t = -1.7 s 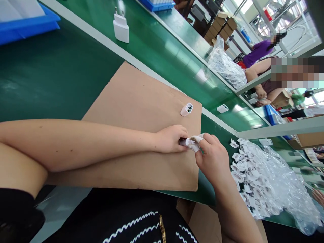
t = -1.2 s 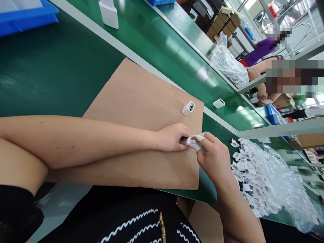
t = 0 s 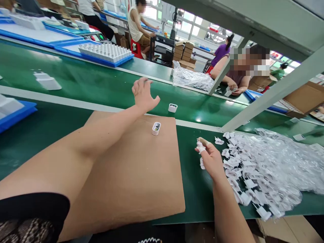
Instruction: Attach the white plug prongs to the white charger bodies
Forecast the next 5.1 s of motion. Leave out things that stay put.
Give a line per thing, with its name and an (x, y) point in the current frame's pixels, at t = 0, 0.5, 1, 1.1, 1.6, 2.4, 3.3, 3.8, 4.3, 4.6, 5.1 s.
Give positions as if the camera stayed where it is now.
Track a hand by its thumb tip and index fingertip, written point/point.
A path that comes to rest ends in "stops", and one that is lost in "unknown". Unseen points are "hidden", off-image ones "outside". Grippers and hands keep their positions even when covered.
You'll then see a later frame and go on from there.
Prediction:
white charger body: (132, 114) (120, 96) stops
white charger body: (173, 108) (171, 112) (158, 157) (155, 161) (141, 163) (131, 165) (140, 106) (7, 89) stops
white charger body: (156, 128) (156, 128) (156, 128) (156, 128) (156, 128) (156, 128) (156, 128) (157, 128) (157, 156) stops
white plug prong cap: (131, 112) (116, 94) (116, 94) (116, 94) (116, 94) (116, 94) (116, 94) (116, 94) (116, 94) (116, 94) hidden
white plug prong cap: (200, 146) (201, 150) (179, 159) (174, 160) (142, 164) (138, 163) (143, 102) (109, 98) stops
white plug prong cap: (202, 163) (202, 163) (202, 163) (202, 163) (202, 163) (202, 163) (203, 164) (194, 160) (179, 160) (168, 160) (154, 158)
left hand: (160, 100)/(153, 85) (171, 118)/(170, 111) (165, 169)/(165, 149) (163, 168)/(164, 152) (162, 167)/(157, 166) (161, 166)/(155, 166) (147, 109)/(143, 108) (158, 136)/(157, 118) (164, 166)/(162, 147) (157, 175)/(162, 150) (157, 167)/(160, 155)
right hand: (197, 146)/(197, 139) (199, 146)/(199, 140) (181, 152)/(184, 146) (178, 155)/(180, 150) (168, 159)/(162, 154) (167, 160)/(161, 162) (201, 163)/(203, 157) (192, 161)/(195, 149) (177, 165)/(183, 150) (168, 162)/(171, 153) (159, 161)/(160, 151)

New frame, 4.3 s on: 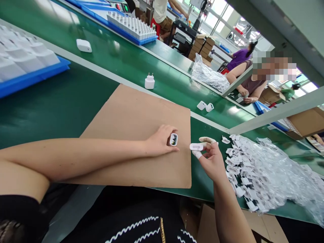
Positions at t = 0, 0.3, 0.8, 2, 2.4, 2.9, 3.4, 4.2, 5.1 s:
white charger body: (173, 140) (172, 141) (175, 141) (173, 140) (173, 140) (174, 140) (173, 140) (180, 98) (155, 87)
white charger body: (201, 105) (201, 105) (201, 105) (201, 105) (201, 105) (201, 105) (201, 105) (201, 105) (200, 82)
white charger body: (210, 107) (210, 107) (210, 107) (210, 107) (210, 107) (210, 107) (210, 107) (210, 107) (203, 87)
white plug prong cap: (196, 146) (187, 143) (177, 139) (174, 136) (171, 136) (172, 136) (173, 137) (183, 93) hidden
white plug prong cap: hidden hidden hidden hidden hidden hidden (204, 138) (212, 147) (206, 141)
left hand: (179, 150)/(179, 133) (172, 155)/(179, 135) (173, 148)/(177, 139) (174, 145)/(173, 140) (174, 144)/(172, 140) (174, 144)/(170, 140) (174, 145)/(170, 141) (183, 100)/(182, 95) (200, 89)/(199, 79)
right hand: (193, 150)/(198, 139) (187, 145)/(189, 139) (181, 142)/(181, 135) (186, 140)/(179, 136) (183, 139)/(175, 136) (182, 137)/(175, 136) (180, 140)/(178, 144) (215, 145)/(215, 141) (203, 148)/(198, 141)

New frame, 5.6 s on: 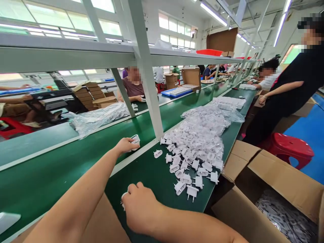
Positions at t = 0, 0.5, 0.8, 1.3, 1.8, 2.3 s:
white charger body: (67, 186) (98, 198) (67, 237) outside (95, 241) outside
white charger body: (135, 140) (102, 182) (68, 215) (69, 220) stops
white plug prong cap: (124, 200) (126, 197) (122, 195) (98, 220) (96, 228) outside
left hand: (142, 145)/(140, 143) (105, 196)/(105, 188) (87, 230)/(90, 213) (107, 241)/(97, 235) outside/(107, 223) outside/(106, 236)
right hand: (129, 212)/(130, 203) (130, 200)/(127, 193) (126, 192)/(120, 190) (104, 210)/(115, 195) (101, 212)/(110, 196) (102, 230)/(90, 233)

